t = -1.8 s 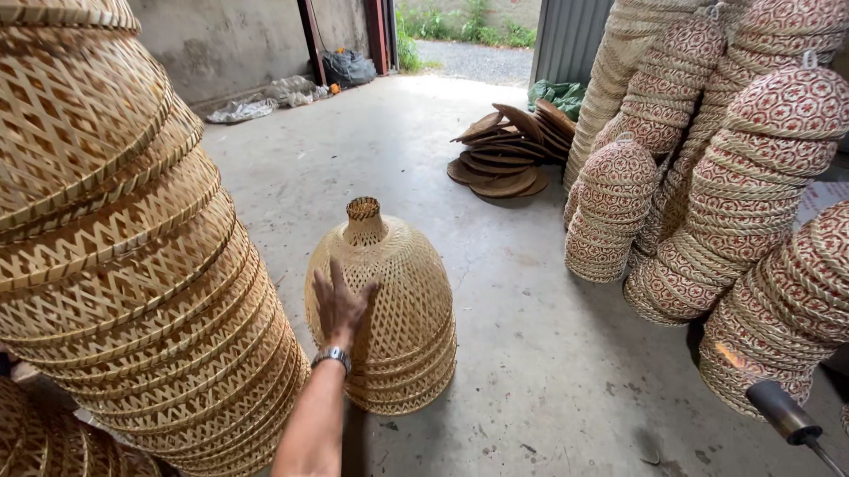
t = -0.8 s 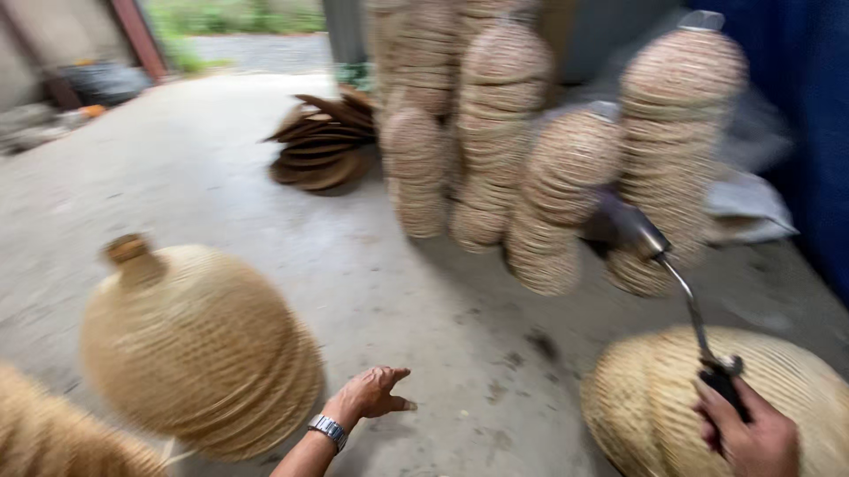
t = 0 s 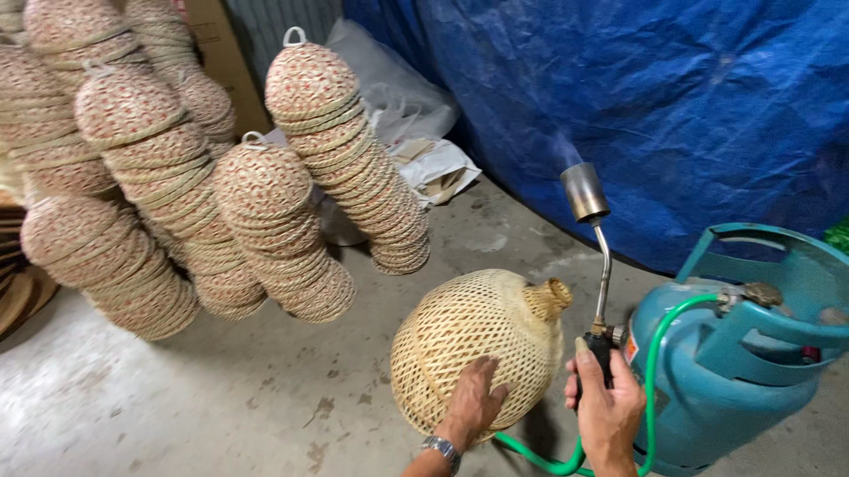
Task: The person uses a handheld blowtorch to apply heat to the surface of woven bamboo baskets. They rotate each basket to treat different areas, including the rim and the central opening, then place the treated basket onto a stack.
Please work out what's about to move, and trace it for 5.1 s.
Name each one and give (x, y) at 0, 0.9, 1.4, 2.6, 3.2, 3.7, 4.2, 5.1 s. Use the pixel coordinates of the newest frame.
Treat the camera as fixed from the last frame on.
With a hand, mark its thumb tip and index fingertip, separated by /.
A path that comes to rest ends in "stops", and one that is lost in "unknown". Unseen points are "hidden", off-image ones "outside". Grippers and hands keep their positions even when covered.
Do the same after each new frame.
gas blowtorch with green hose: (605, 272) (603, 293) (585, 267) (331, 444) (279, 408) (205, 441) outside outside
pale bell-shaped woven bamboo basket: (488, 338) (494, 325) (443, 285) outside stops
left hand: (507, 387)/(494, 360) (555, 316)/(555, 296) (361, 264)/(344, 268) outside outside outside outside outside
right hand: (584, 352)/(576, 354) (594, 388)/(600, 374) (580, 361)/(577, 349) (373, 456)/(397, 448) (322, 407)/(342, 400) (241, 431)/(261, 410) (207, 465)/(226, 455) (245, 470)/(251, 440)

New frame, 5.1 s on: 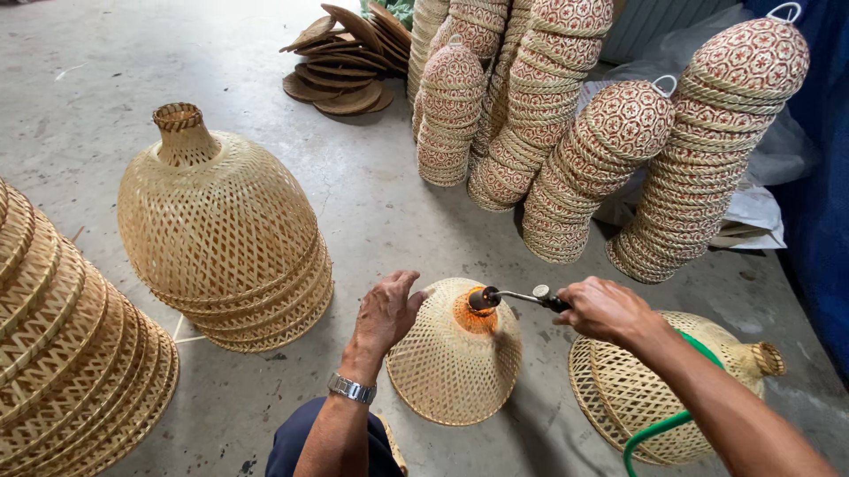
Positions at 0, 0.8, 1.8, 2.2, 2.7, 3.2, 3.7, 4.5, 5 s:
gas blowtorch with green hose: (520, 297) (546, 302) (558, 365) (557, 337) (515, 279) (571, 350) (579, 404) (600, 374) (543, 409)
pale bell-shaped woven bamboo basket: (455, 352) (455, 352) (455, 352) (455, 352) (455, 352) (455, 352) (470, 356) (488, 331) (475, 317)
left hand: (423, 293)/(415, 274) (419, 300)/(410, 279) (426, 304)/(417, 285) (438, 308)/(428, 288) (439, 298)/(430, 280) (453, 309)/(446, 289) (479, 343)/(474, 324) (416, 314)/(405, 321) (403, 317)/(406, 335)
right hand: (560, 317)/(562, 302) (583, 325)/(597, 323) (594, 402)/(602, 395) (598, 374)/(610, 385) (556, 296)/(551, 287) (611, 380)/(620, 385) (607, 431)/(620, 429) (621, 427)/(622, 412) (588, 469)/(593, 434)

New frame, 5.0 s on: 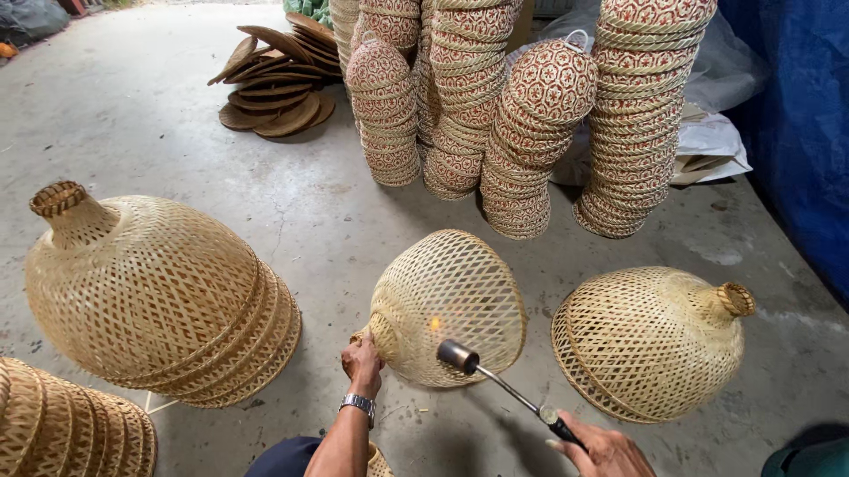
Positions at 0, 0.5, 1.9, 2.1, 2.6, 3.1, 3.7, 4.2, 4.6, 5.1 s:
gas blowtorch with green hose: (511, 391) (522, 375) (550, 361) (526, 375) (551, 367) (541, 373) (542, 362) (557, 355) (549, 367) (529, 386)
pale bell-shaped woven bamboo basket: (442, 310) (440, 305) (418, 305) (419, 306) (413, 307) (431, 313) (415, 301) (431, 311) (432, 317) (439, 313)
left hand: (368, 328)/(376, 345) (371, 327)/(377, 347) (352, 337)/(355, 357) (348, 340)/(359, 358) (353, 348)/(361, 367) (356, 345)/(364, 356) (358, 350)/(363, 359) (361, 348)/(370, 367) (355, 346)/(357, 357) (364, 346)/(365, 357)
right hand: (561, 441)/(563, 404) (557, 427)/(560, 398) (572, 418)/(583, 404) (569, 421)/(575, 397) (578, 420)/(585, 397) (583, 428)/(589, 408) (575, 407)/(579, 403) (585, 415)/(587, 416) (589, 420)/(592, 407) (575, 436)/(579, 409)

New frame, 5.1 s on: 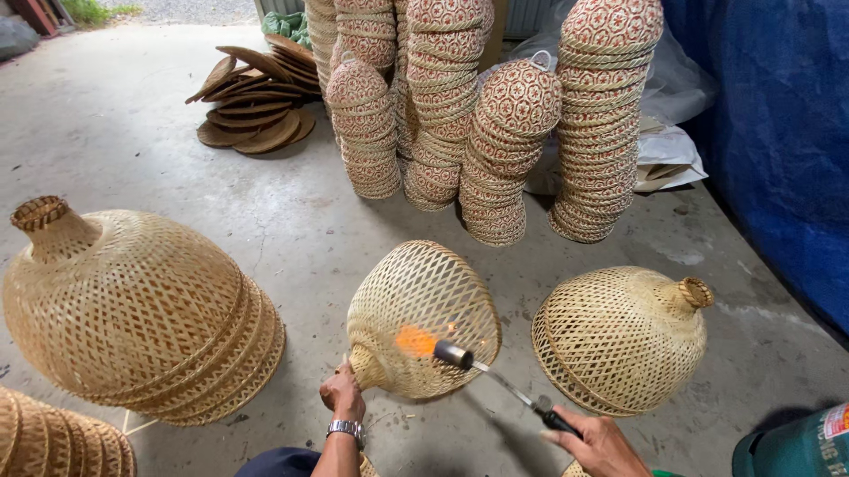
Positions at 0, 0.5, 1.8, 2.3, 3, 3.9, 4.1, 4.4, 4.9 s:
gas blowtorch with green hose: (507, 386) (518, 366) (521, 375) (537, 363) (516, 379) (511, 385) (540, 355) (526, 365) (539, 359)
pale bell-shaped woven bamboo basket: (419, 321) (421, 315) (431, 327) (422, 320) (428, 324) (429, 326) (422, 320) (435, 328) (425, 327)
left hand: (345, 357)/(347, 367) (355, 358)/(359, 377) (356, 366)/(357, 373) (359, 358)/(362, 382) (359, 357)/(362, 381) (357, 362)/(358, 379) (357, 356)/(356, 369) (359, 355)/(365, 360) (364, 350)/(362, 373)
right hand: (551, 429)/(554, 405) (550, 423)/(556, 401) (558, 422)/(563, 402) (567, 414)/(570, 406) (555, 420)/(556, 402) (553, 433)/(559, 408) (571, 423)/(577, 406) (558, 426)/(568, 405) (575, 422)/(582, 406)

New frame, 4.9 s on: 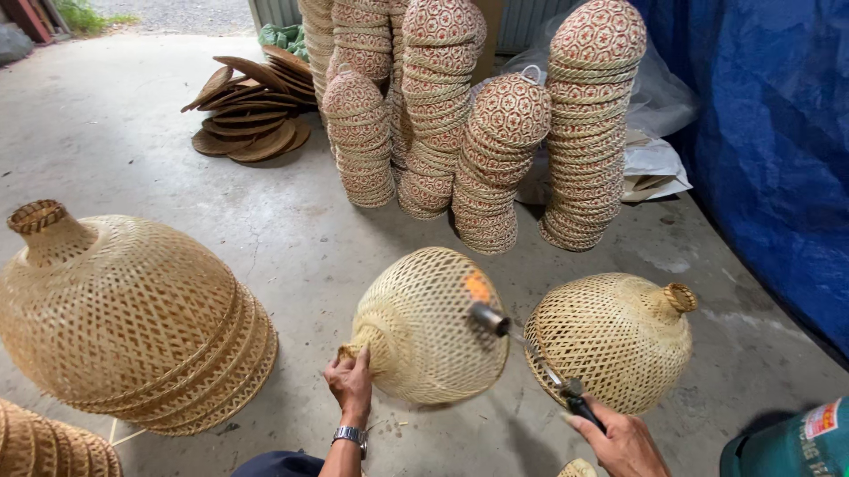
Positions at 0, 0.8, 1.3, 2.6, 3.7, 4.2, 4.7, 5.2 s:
gas blowtorch with green hose: (539, 358) (508, 356) (504, 333) (608, 274) (576, 341) (554, 325) (541, 306) (520, 279)
pale bell-shaped woven bamboo basket: (426, 326) (382, 269) (378, 288) (372, 327) (358, 249) (361, 268) (376, 299) (390, 326)
left hand: (366, 348)/(364, 371) (330, 293)/(321, 306) (353, 310)/(337, 321) (255, 308)/(264, 323) (261, 302)/(278, 297) (257, 298)/(268, 329) (270, 296)/(275, 321) (301, 292)/(294, 314)
right hand: (573, 419)/(580, 404) (546, 413)/(554, 388) (544, 381)/(544, 362) (673, 324)/(668, 320) (635, 383)/(625, 371) (610, 366)/(603, 352) (596, 344)/(588, 327) (575, 319)/(568, 310)

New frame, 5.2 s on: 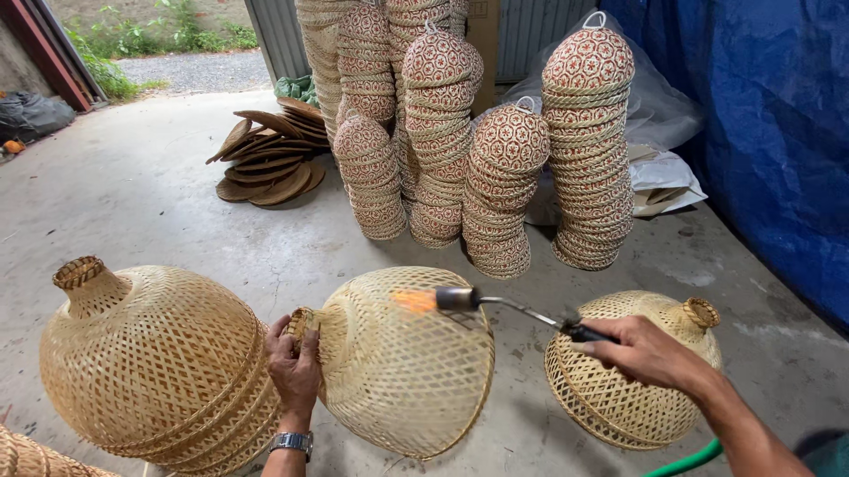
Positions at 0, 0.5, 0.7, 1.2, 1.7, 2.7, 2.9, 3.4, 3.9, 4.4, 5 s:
gas blowtorch with green hose: (523, 309) (592, 307) (614, 300) (551, 292) (582, 264) (582, 257) (584, 255) (520, 320) (540, 313) (559, 354) (538, 396)
pale bell-shaped woven bamboo basket: (401, 360) (399, 379) (385, 368) (391, 342) (418, 336) (524, 397) (518, 390) (464, 370) (431, 352) (406, 330) (392, 301)
left hand: (314, 330)/(308, 352) (284, 336)/(294, 338) (281, 333)/(294, 352) (277, 368)/(304, 372) (295, 358)/(325, 358) (418, 368)/(417, 360) (402, 359)/(403, 337) (374, 344)/(368, 322) (347, 341)/(336, 321) (322, 340)/(309, 320) (308, 344)/(289, 325)
right hand: (578, 346)/(572, 338) (662, 342)/(649, 323) (682, 346)/(680, 345) (598, 343)/(594, 323) (574, 335)/(575, 345) (592, 331)/(612, 340) (605, 319)/(621, 332) (553, 375)/(564, 372) (580, 364)/(581, 340) (603, 397)/(605, 393) (581, 440)/(580, 418)

